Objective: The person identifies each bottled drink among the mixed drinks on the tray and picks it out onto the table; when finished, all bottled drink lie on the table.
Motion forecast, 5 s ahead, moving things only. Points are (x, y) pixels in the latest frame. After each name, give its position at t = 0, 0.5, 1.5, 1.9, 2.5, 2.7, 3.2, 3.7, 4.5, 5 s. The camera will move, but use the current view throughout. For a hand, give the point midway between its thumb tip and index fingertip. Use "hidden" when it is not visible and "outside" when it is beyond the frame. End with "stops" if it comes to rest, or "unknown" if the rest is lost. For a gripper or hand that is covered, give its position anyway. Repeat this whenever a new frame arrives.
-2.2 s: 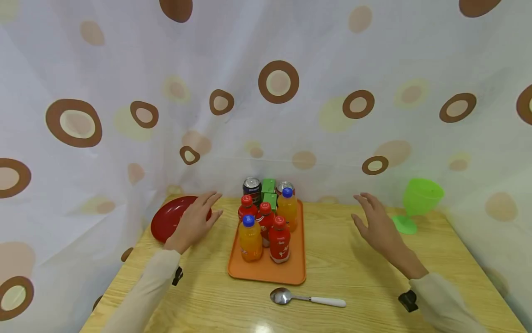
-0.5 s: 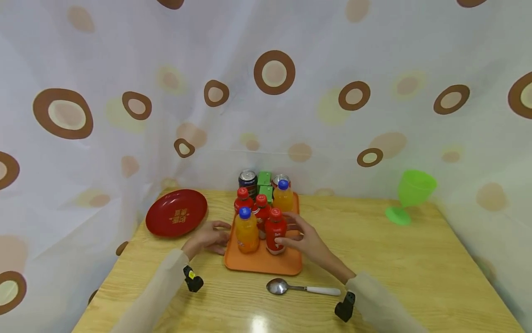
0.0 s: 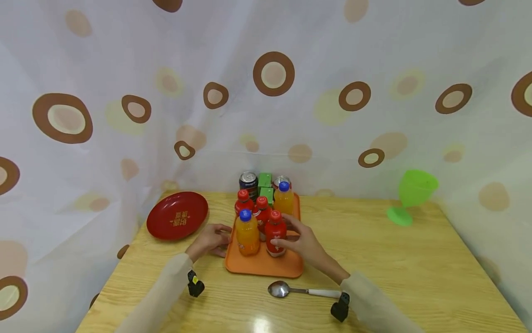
red drink bottle: (276, 235) (277, 235) (321, 204) (326, 195) (323, 190) stops
right hand: (280, 225) (282, 222) (331, 192) (334, 184) (329, 182) (329, 183) (328, 184) (331, 203) (308, 200) (297, 188)

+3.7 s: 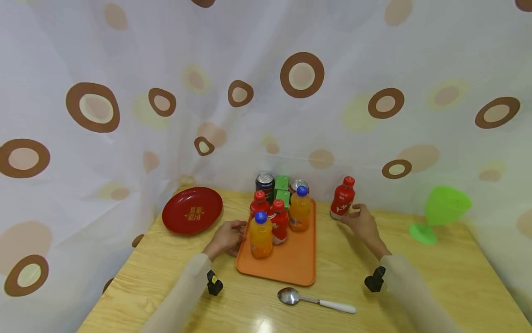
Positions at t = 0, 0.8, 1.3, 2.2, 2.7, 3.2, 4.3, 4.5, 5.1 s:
orange drink bottle with blue cap: (300, 209) (300, 209) (300, 209) (299, 209) (301, 211) (315, 215) (367, 210) (372, 208) (372, 206)
right hand: (348, 211) (325, 207) (315, 194) (306, 199) (308, 200) (322, 201) (374, 198) (379, 197) (379, 195)

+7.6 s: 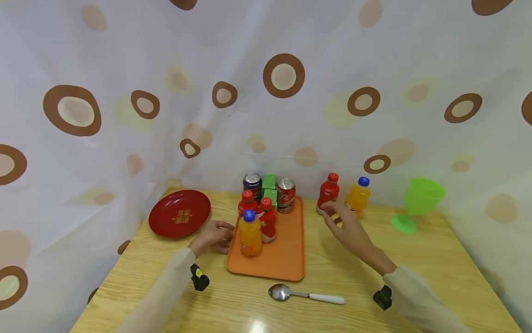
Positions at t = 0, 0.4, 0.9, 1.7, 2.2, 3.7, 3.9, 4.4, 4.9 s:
red drink bottle: (267, 220) (267, 220) (267, 220) (267, 220) (268, 220) (320, 212) (333, 209) stops
right hand: (326, 211) (307, 218) (293, 218) (276, 216) (273, 216) (327, 204) (340, 203) stops

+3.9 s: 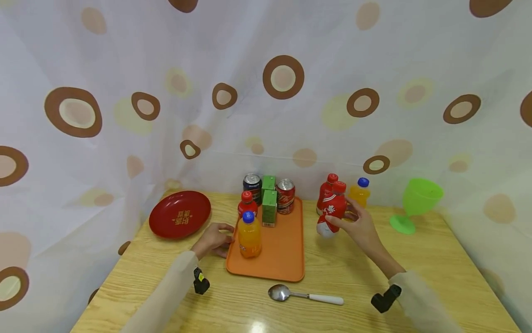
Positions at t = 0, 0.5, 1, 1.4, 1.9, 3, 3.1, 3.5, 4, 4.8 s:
right hand: (339, 203) (339, 208) (337, 207) (337, 207) (336, 212) (307, 233) (302, 232) (280, 230) (263, 229) (257, 228)

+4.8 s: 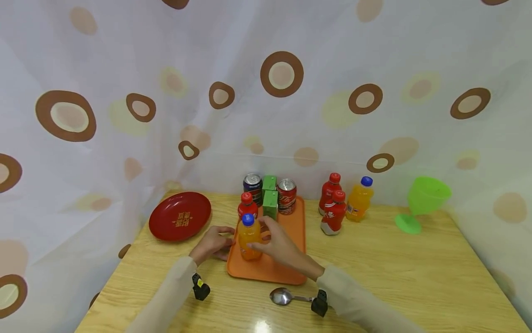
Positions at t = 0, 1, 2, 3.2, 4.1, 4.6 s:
orange drink bottle with blue cap: (249, 239) (253, 239) (324, 219) (372, 220) (368, 222) (367, 222)
right hand: (257, 230) (257, 225) (331, 206) (378, 208) (372, 210) (372, 211)

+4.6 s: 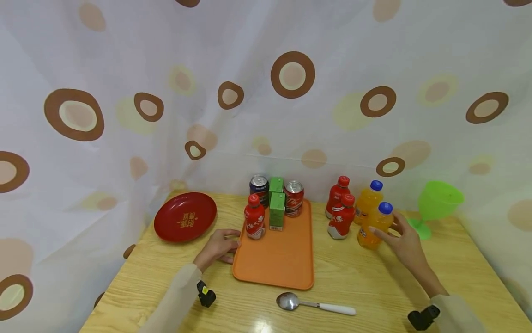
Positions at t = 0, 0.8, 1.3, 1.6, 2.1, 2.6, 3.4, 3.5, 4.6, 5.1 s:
red drink bottle: (254, 217) (254, 217) (254, 217) (254, 217) (254, 217) (255, 217) (253, 223) (254, 224) (279, 236) (312, 233)
right hand: (381, 215) (367, 258) (321, 228) (307, 217) (284, 208) (266, 206) (257, 212) (259, 213) (284, 223) (316, 220)

